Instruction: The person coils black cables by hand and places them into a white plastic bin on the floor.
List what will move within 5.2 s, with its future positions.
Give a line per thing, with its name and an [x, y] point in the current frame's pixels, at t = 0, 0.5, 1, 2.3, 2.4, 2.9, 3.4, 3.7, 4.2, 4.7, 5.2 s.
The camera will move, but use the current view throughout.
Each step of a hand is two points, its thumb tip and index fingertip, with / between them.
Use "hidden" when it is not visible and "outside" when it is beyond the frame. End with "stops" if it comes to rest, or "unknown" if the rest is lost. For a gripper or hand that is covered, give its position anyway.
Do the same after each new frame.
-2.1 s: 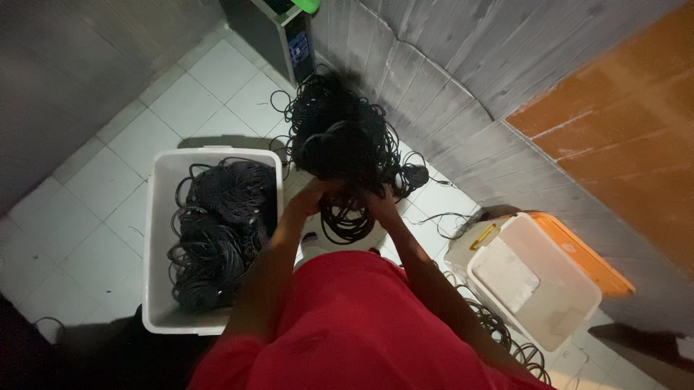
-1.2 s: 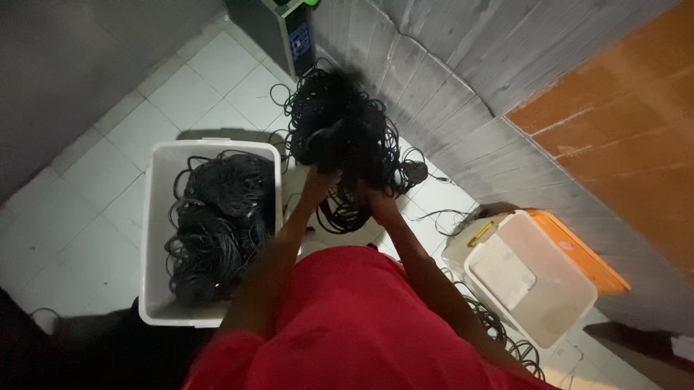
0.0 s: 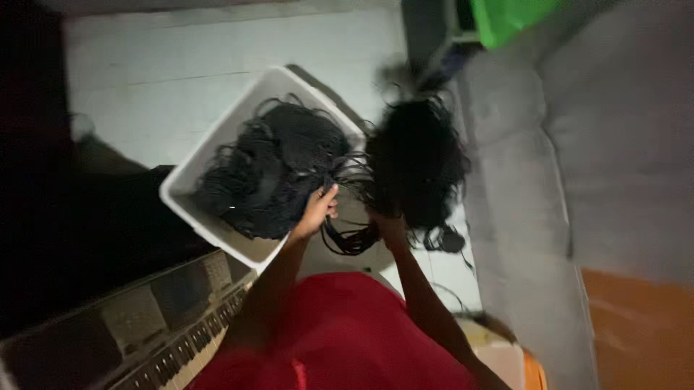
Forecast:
coiled black cable: [356, 204] [284, 154] [265, 125] [295, 154] [295, 153] [319, 155] stops
left hand: [335, 187]/[333, 194] [262, 153]/[266, 157] [245, 121]/[240, 125] [294, 157]/[286, 154] [292, 155]/[284, 152] [298, 170]/[296, 160] [329, 180]/[332, 177] [362, 190]/[363, 188] [406, 193]/[401, 195] [443, 177]/[450, 169] [443, 175]/[452, 172]
right hand: [369, 209]/[373, 220] [299, 171]/[299, 170] [274, 120]/[271, 122] [303, 158]/[305, 147] [302, 158]/[305, 147] [304, 173]/[314, 157] [325, 192]/[337, 179] [357, 210]/[369, 199] [412, 217]/[421, 215] [439, 194]/[450, 187] [449, 182]/[453, 182]

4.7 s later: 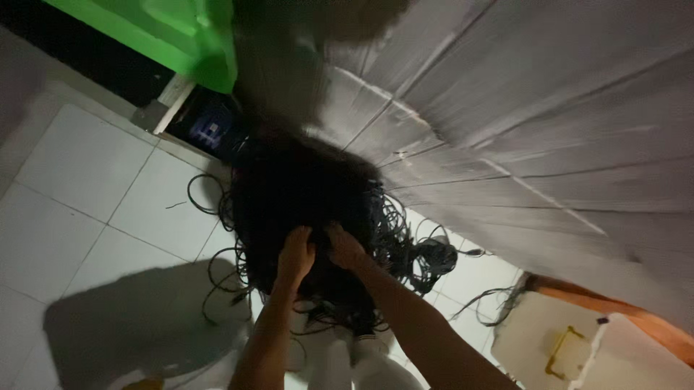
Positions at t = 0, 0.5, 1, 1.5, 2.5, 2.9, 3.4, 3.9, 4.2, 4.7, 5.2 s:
coiled black cable: [320, 249] [320, 243] [314, 272] [314, 336] outside outside outside outside outside outside outside
left hand: [311, 242]/[306, 227] [309, 239]/[312, 225] [307, 255]/[309, 253] [279, 306]/[284, 301] outside/[349, 376] outside/[345, 381] [356, 389]/[335, 383] outside/[335, 383] outside outside outside
right hand: [328, 253]/[327, 234] [321, 240]/[324, 233] [307, 265]/[317, 271] [329, 334]/[346, 305] [356, 367]/[351, 360] [361, 365]/[351, 364] outside outside outside outside outside/[348, 382]

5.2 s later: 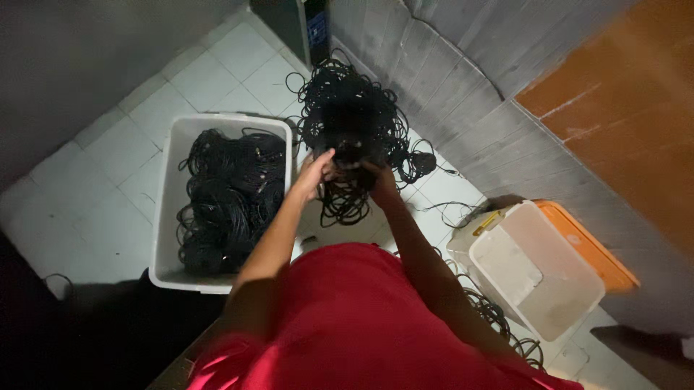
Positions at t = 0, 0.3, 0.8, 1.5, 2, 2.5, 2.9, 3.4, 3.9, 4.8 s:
coiled black cable: [347, 177] [346, 177] [345, 178] [347, 180] [347, 179] [341, 184] [329, 186] [330, 176] [345, 181] [339, 198]
left hand: [331, 151]/[324, 162] [328, 166]/[330, 166] [324, 157]/[309, 160] [326, 163]/[323, 153] [326, 186]/[332, 185] [329, 194]/[329, 191] [314, 182]/[326, 184] [334, 192]/[323, 179] [334, 164]/[342, 163] [304, 194]/[324, 212]
right hand: [366, 161]/[363, 156] [377, 157]/[379, 170] [374, 155]/[374, 164] [374, 151]/[374, 164] [386, 152]/[379, 159] [369, 176]/[368, 176] [347, 197]/[346, 183] [336, 218]/[342, 181] [353, 189]/[351, 184] [365, 187]/[358, 179]

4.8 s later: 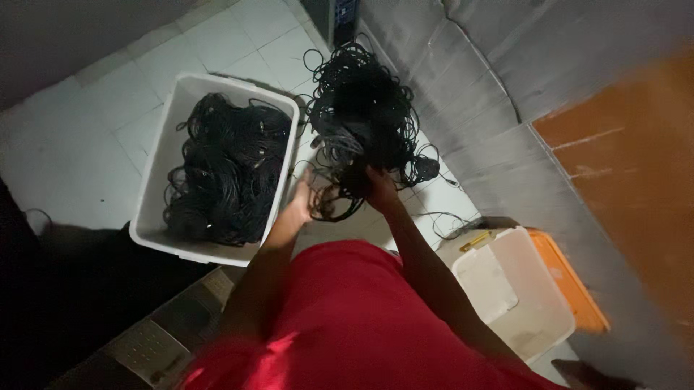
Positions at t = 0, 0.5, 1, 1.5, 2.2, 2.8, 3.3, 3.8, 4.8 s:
coiled black cable: [340, 175] [331, 202] [309, 198] [279, 226] [274, 244] [289, 259] [296, 260] [303, 260] [282, 253]
left hand: [304, 166]/[322, 187] [278, 176]/[312, 175] [277, 209]/[285, 200] [253, 242]/[255, 232] [249, 269]/[259, 272] [292, 268]/[282, 285] [310, 256]/[296, 253] [322, 256]/[313, 256] [354, 231]/[343, 224]
right hand: [370, 167]/[363, 158] [361, 198]/[355, 184] [335, 204]/[326, 197] [284, 212]/[284, 208] [263, 232]/[266, 219] [302, 246]/[282, 237] [306, 243]/[292, 250] [319, 243]/[300, 248] [374, 225]/[374, 209]

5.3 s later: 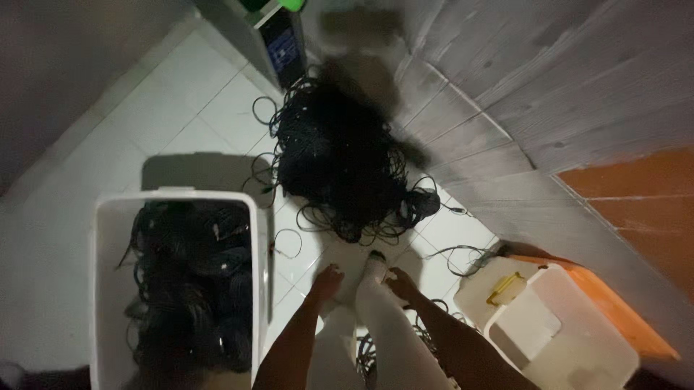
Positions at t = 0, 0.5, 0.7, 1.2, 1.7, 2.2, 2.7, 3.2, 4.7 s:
black cable bundle: hidden [363, 164] [363, 164] [353, 132] [354, 132] [356, 133] [348, 128] [351, 117] [361, 177]
left hand: [347, 269]/[342, 260] [349, 152]/[344, 140] [343, 129]/[336, 115] [346, 128]/[341, 115] [346, 127]/[340, 111] [351, 131]/[347, 110] [342, 116]/[340, 105] [344, 129]/[341, 120] [357, 168]/[350, 173]
right hand: [383, 278]/[386, 266] [377, 173]/[383, 163] [363, 146]/[365, 138] [358, 137]/[359, 123] [359, 136]/[359, 122] [356, 138]/[356, 122] [343, 136]/[344, 133] [331, 129]/[332, 133] [363, 192]/[367, 167]

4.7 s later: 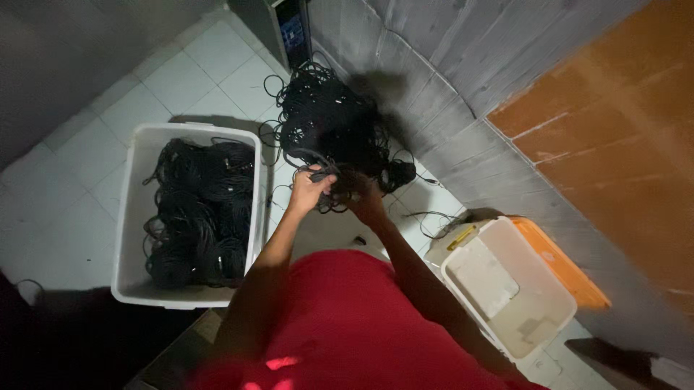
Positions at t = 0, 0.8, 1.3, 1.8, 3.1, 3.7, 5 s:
black cable bundle: [336, 186] [335, 172] [336, 187] [334, 196] [337, 190] [342, 186] [330, 202]
left hand: [334, 179]/[328, 183] [331, 169]/[322, 148] [330, 183]/[327, 147] [327, 172]/[328, 170] [331, 207]/[330, 188] [333, 209]/[330, 182] [312, 188]/[325, 183]
right hand: [337, 199]/[342, 178] [344, 190]/[346, 174] [343, 199]/[342, 183] [346, 184]/[347, 177] [354, 181]/[359, 161] [358, 187]/[367, 161] [335, 203]/[355, 160]

